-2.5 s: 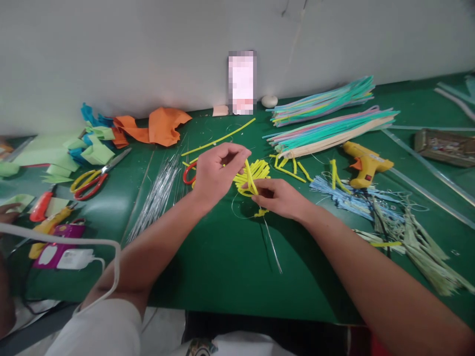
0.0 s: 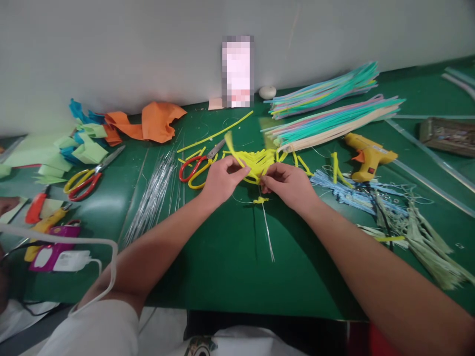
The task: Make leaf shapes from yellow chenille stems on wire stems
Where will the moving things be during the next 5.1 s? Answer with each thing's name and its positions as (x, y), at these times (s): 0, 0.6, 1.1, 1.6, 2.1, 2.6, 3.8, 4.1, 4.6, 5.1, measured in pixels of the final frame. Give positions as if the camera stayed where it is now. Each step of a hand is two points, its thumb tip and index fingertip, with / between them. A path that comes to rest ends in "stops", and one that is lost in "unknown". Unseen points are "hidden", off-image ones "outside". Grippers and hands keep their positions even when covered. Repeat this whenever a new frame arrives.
yellow chenille leaf on wire stem: (256, 166) (257, 162) (260, 148) (262, 149) (270, 155) (273, 148) (259, 152) (259, 150) (259, 147) (257, 146)
left hand: (251, 169)/(246, 171) (248, 163)/(243, 165) (249, 165)/(242, 163) (244, 160)/(237, 159) (248, 159)/(241, 159) (252, 164)/(245, 164) (249, 162)/(244, 162) (250, 164)/(245, 164) (257, 173)/(259, 171) (261, 174)/(258, 176)
right hand: (261, 181)/(262, 179) (268, 176)/(269, 173) (273, 171)/(274, 169) (288, 162)/(281, 154) (260, 179)/(258, 174) (266, 171)/(268, 172) (262, 171)/(263, 176) (266, 168)/(268, 171) (266, 167)/(268, 173) (262, 171)/(264, 178)

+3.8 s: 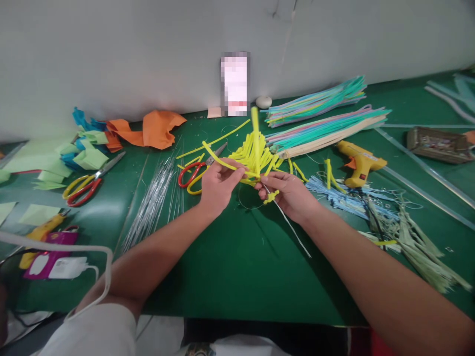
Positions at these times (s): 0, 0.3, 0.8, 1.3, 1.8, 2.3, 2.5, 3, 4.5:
left hand: (245, 169)/(241, 169) (247, 171)/(242, 171) (254, 179)/(255, 178) (257, 180)/(254, 182) (255, 180)/(254, 180) (255, 180)/(252, 179) (255, 180)/(255, 179) (252, 182)/(259, 178) (263, 176)/(260, 178)

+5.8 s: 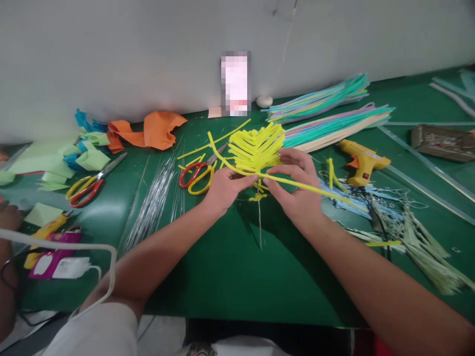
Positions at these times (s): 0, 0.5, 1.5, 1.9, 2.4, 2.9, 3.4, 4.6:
left hand: (263, 178)/(258, 172) (264, 177)/(259, 177) (263, 180)/(259, 176) (261, 176)/(258, 178) (265, 180)/(260, 184) (263, 182)/(259, 183) (266, 183)/(261, 183) (250, 171)/(254, 180)
right hand: (267, 179)/(268, 174) (268, 180)/(265, 178) (282, 166)/(285, 168) (284, 164)/(286, 166) (281, 164)/(282, 173) (278, 168)/(282, 169) (277, 163)/(279, 170) (266, 174)/(267, 181)

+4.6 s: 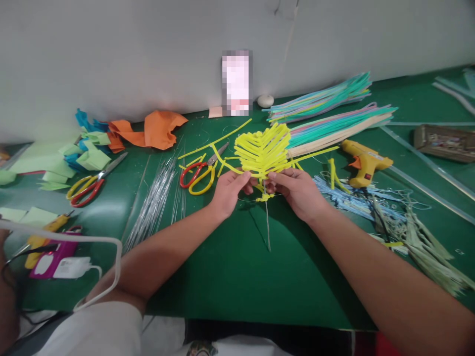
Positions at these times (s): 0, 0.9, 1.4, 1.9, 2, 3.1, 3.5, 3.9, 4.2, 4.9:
left hand: (252, 171)/(255, 180) (249, 169)/(247, 170) (247, 169)/(245, 170) (251, 176)/(245, 168) (253, 178)/(245, 171) (250, 176)/(242, 169) (252, 177)/(241, 170) (251, 177)/(238, 171) (252, 177)/(238, 171) (253, 175)/(242, 168)
right hand: (267, 174)/(268, 181) (267, 175)/(267, 180) (268, 173)/(271, 181) (270, 172)/(273, 179) (270, 172)/(273, 180) (269, 173)/(272, 179) (270, 172)/(273, 179) (269, 173)/(271, 179) (268, 173)/(271, 180) (276, 168)/(279, 178)

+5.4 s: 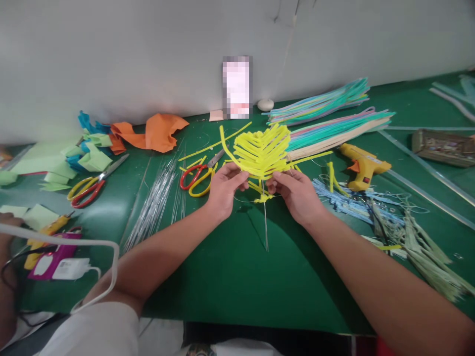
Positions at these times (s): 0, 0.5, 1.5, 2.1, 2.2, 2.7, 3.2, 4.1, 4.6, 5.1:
yellow chenille leaf on wire stem: (262, 156) (270, 168) (270, 168) (270, 168) (270, 168) (267, 170) (273, 165) (274, 165) (278, 163) (273, 166)
left hand: (250, 173)/(243, 168) (254, 183)/(250, 175) (254, 185)/(246, 179) (253, 179)/(245, 177) (252, 180)/(244, 178) (250, 182)/(243, 178) (248, 184)/(250, 175) (249, 181)/(252, 172) (250, 180)/(257, 168) (252, 179)/(253, 173)
right hand: (272, 173)/(272, 181) (272, 172)/(272, 171) (273, 172)/(271, 169) (272, 173)/(273, 169) (271, 174)/(272, 169) (271, 175)/(270, 168) (275, 171)/(276, 168) (276, 170)/(278, 168) (277, 169)/(279, 169) (274, 171)/(275, 169)

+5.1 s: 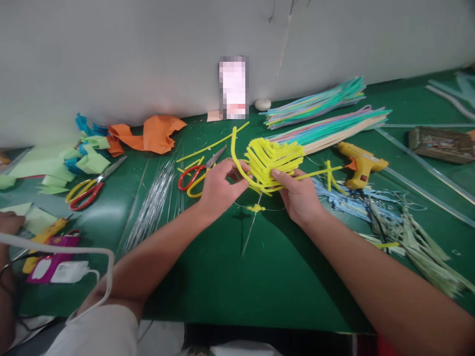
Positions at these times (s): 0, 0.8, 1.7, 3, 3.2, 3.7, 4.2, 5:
left hand: (250, 179)/(250, 173) (245, 176)/(246, 173) (241, 173)/(246, 176) (251, 173)/(248, 173) (253, 176)/(250, 176) (251, 177)/(247, 177) (250, 179)/(251, 166) (254, 179)/(247, 171)

